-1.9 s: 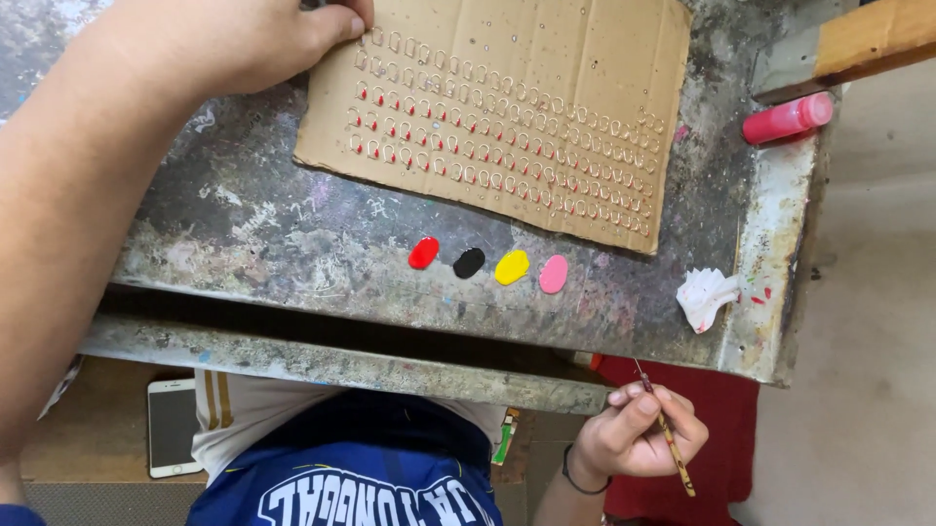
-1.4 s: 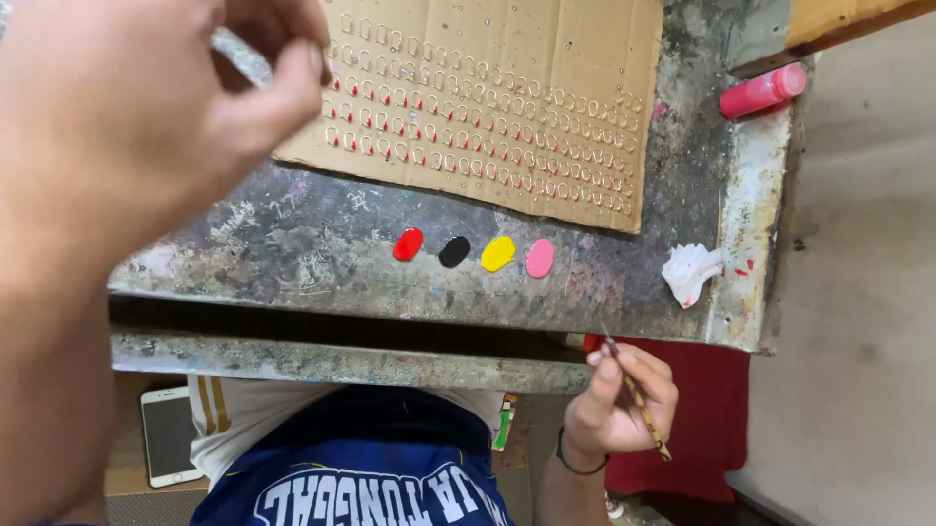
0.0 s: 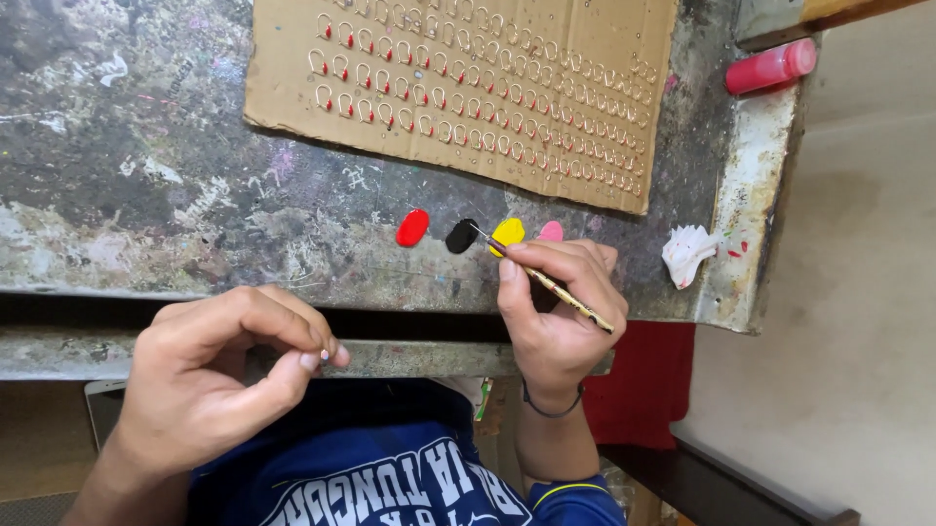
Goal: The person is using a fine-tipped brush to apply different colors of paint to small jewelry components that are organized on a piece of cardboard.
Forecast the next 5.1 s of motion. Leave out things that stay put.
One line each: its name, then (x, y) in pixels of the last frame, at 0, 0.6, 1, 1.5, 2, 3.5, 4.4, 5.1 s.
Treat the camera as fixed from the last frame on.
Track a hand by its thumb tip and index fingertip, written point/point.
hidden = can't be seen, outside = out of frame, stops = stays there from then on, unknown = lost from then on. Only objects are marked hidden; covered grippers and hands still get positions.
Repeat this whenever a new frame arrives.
fine-tipped paintbrush: (547, 282) (451, 394) (430, 389) (427, 385) (426, 384) (421, 387) (422, 388) (446, 384)
left hand: (316, 346)/(311, 359) (311, 357)/(294, 371) (315, 359)/(300, 369) (315, 359)/(304, 369) (314, 357)/(302, 369) (314, 357)/(299, 370) (315, 357)/(299, 370) (319, 356)/(308, 364)
right hand: (511, 255)/(513, 257) (421, 385)/(427, 375) (377, 378)/(400, 378) (373, 377)/(396, 375) (371, 376)/(393, 374) (368, 380)/(390, 375) (369, 382)/(389, 375) (411, 376)/(434, 367)

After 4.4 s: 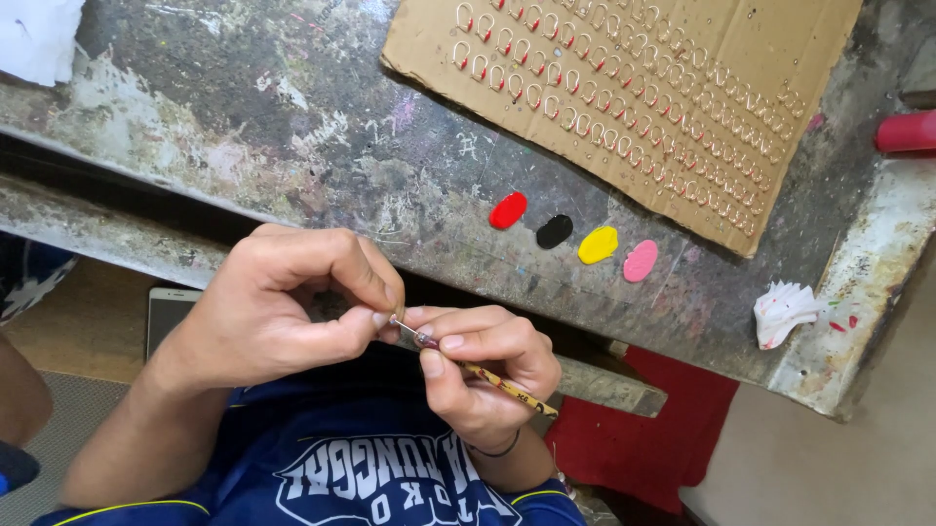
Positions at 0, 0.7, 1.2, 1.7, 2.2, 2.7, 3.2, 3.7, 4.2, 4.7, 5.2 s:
fine-tipped paintbrush: (480, 371) (505, 374) (780, 382) (703, 387) (580, 290) (512, 362) (493, 353) stops
small metal jewelry piece: (392, 319) (392, 317) (414, 285) stops
left hand: (382, 310)/(367, 318) (389, 310)/(378, 314) (398, 287)/(386, 292) (402, 278)/(388, 288) (396, 278)/(385, 290) (397, 284)/(388, 290) stops
right hand: (428, 350)/(450, 349) (471, 356)/(497, 353) (780, 333)/(788, 347) (683, 337)/(691, 341) (548, 254)/(556, 250) (477, 331)/(501, 338) (450, 323)/(479, 336) (445, 326)/(476, 333) stops

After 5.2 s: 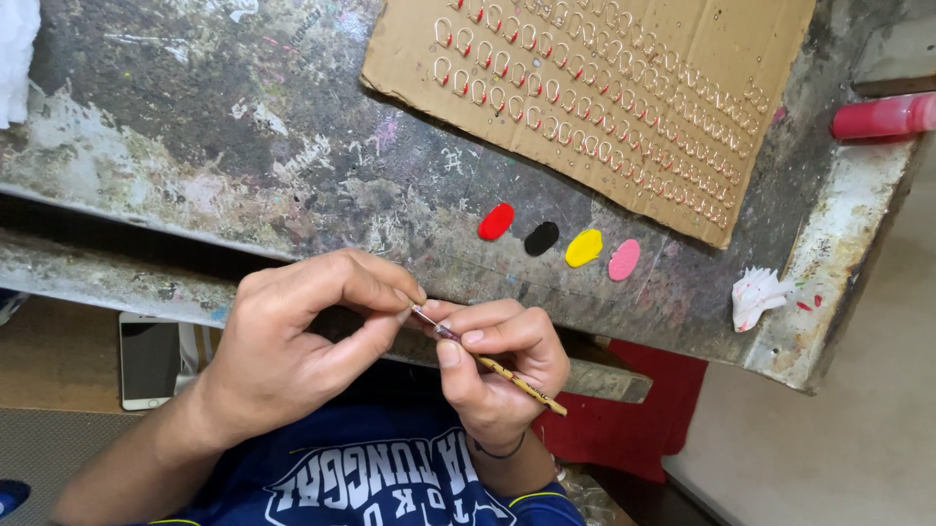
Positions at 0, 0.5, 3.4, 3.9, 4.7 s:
fine-tipped paintbrush: (493, 364) (510, 375) (620, 401) (630, 398) (761, 390)
right hand: (446, 341)/(474, 346) (467, 355)/(496, 354) (586, 366)/(604, 372) (594, 366)/(613, 369) (745, 337)/(761, 352)

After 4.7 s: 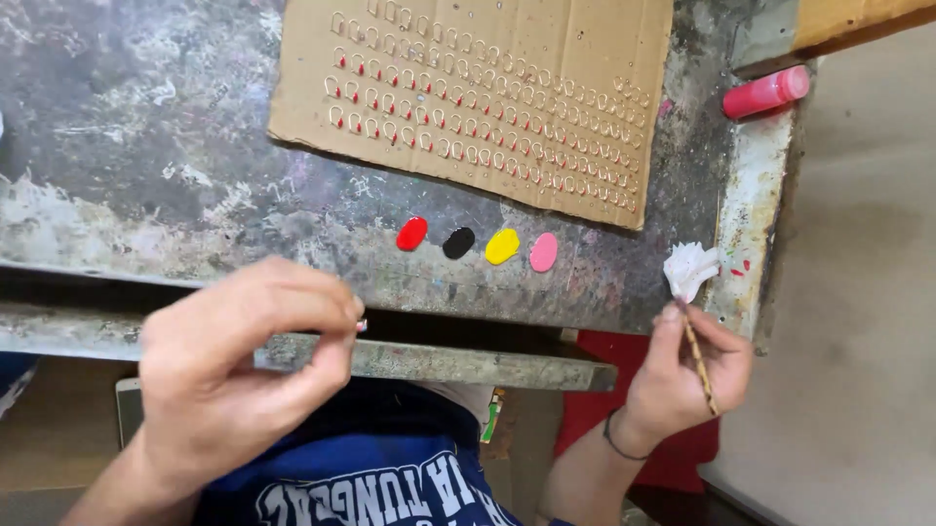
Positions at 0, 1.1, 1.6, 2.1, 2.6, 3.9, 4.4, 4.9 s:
fine-tipped paintbrush: (696, 355) (541, 297) (544, 296) (430, 389) (412, 384) stops
small metal jewelry piece: (361, 324) (325, 334) (316, 337) (319, 346) (321, 354) stops
left hand: (351, 310)/(355, 327) (315, 331)/(317, 338) (312, 331)/(305, 341) (309, 345)/(293, 353) (307, 354)/(294, 360) stops
right hand: (674, 308)/(689, 319) (506, 270)/(508, 266) (512, 270)/(516, 266) (389, 378)/(408, 374) (364, 374)/(387, 371) (358, 374)/(381, 371) stops

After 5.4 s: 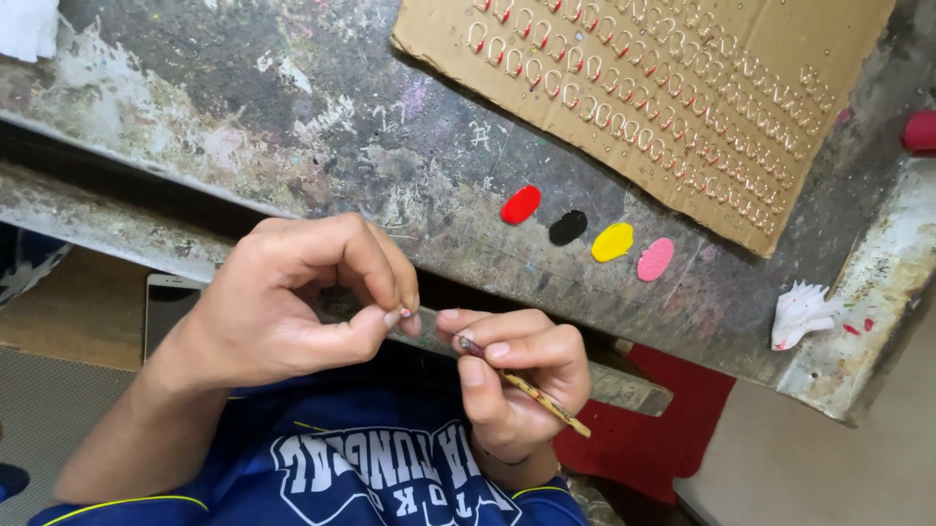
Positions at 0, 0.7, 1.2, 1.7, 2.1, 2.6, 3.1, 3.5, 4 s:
fine-tipped paintbrush: (519, 383) (795, 377) (641, 361) (599, 288) (592, 383) (512, 360) stops
small metal jewelry piece: (405, 313) (416, 292) (416, 293) (416, 292) (416, 291) (430, 295) stops
left hand: (396, 312)/(383, 314) (404, 286)/(396, 298) (405, 288)/(397, 301) (404, 291)/(393, 300) (408, 291)/(395, 298) (416, 295)/(404, 296) stops
right hand: (472, 358)/(502, 357) (796, 329)/(806, 339) (625, 322)/(636, 321) (570, 252)/(580, 253) (565, 346)/(578, 336) (463, 330)/(493, 339) stops

